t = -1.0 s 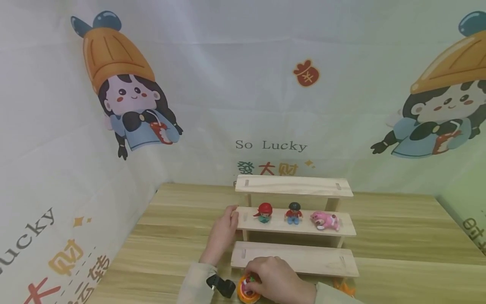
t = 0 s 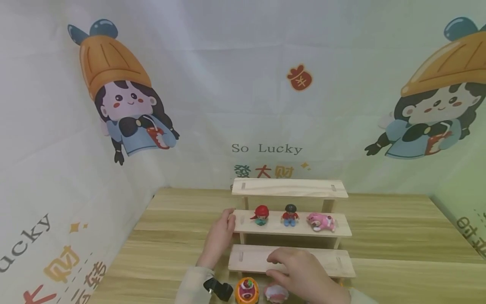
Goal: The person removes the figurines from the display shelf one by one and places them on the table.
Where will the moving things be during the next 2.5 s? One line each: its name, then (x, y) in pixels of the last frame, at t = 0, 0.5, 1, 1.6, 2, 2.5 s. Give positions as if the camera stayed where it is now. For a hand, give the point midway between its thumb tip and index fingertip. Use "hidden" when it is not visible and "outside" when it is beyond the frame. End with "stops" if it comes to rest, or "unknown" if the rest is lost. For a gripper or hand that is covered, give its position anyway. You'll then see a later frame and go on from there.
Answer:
pink bear figurine: (321, 222) (321, 222) (319, 222) (319, 223) (320, 225) (325, 238)
right hand: (260, 259) (285, 242) (306, 219) (310, 217) (312, 218) (318, 232)

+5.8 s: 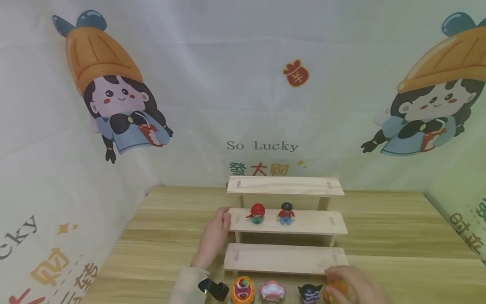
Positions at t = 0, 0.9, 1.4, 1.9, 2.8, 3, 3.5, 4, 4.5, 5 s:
block figure with black cap, red top and blue trousers: (286, 214) (286, 214) (285, 214) (285, 214) (299, 241) (302, 256) (306, 288) outside outside outside
right hand: (311, 271) (285, 208) (276, 201) (275, 202) (290, 229) (292, 243) (294, 272) (286, 293) (284, 297) (282, 299)

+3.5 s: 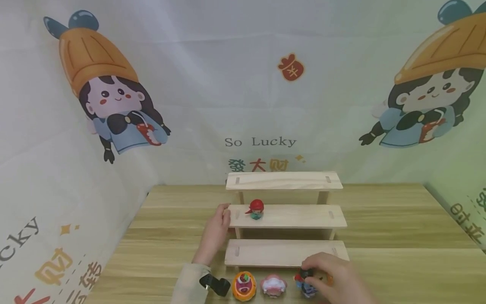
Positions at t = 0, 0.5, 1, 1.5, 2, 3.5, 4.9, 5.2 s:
block figure with black cap, red top and blue trousers: (305, 282) (297, 300) (295, 302) (295, 303) (296, 303) (294, 300) hidden hidden
right hand: (293, 267) (286, 287) (284, 292) (282, 293) (283, 292) (278, 241) (251, 201) (246, 200)

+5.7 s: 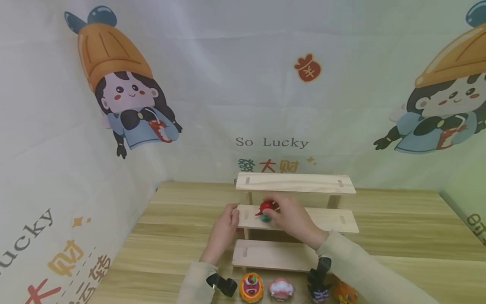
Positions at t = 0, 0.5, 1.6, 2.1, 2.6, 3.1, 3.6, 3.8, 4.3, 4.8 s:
red-haired mermaid figurine: (266, 211) (268, 216) (267, 253) (265, 291) (262, 303) outside hidden hidden hidden hidden
right hand: (255, 203) (259, 210) (258, 248) (256, 283) (255, 299) (251, 300) stops

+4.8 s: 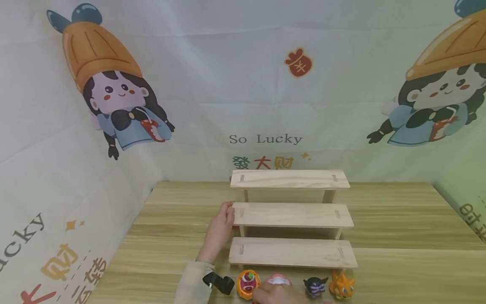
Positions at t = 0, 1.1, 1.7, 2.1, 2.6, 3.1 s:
right hand: (248, 298) (249, 300) (253, 297) (268, 288) (292, 273) (321, 258)

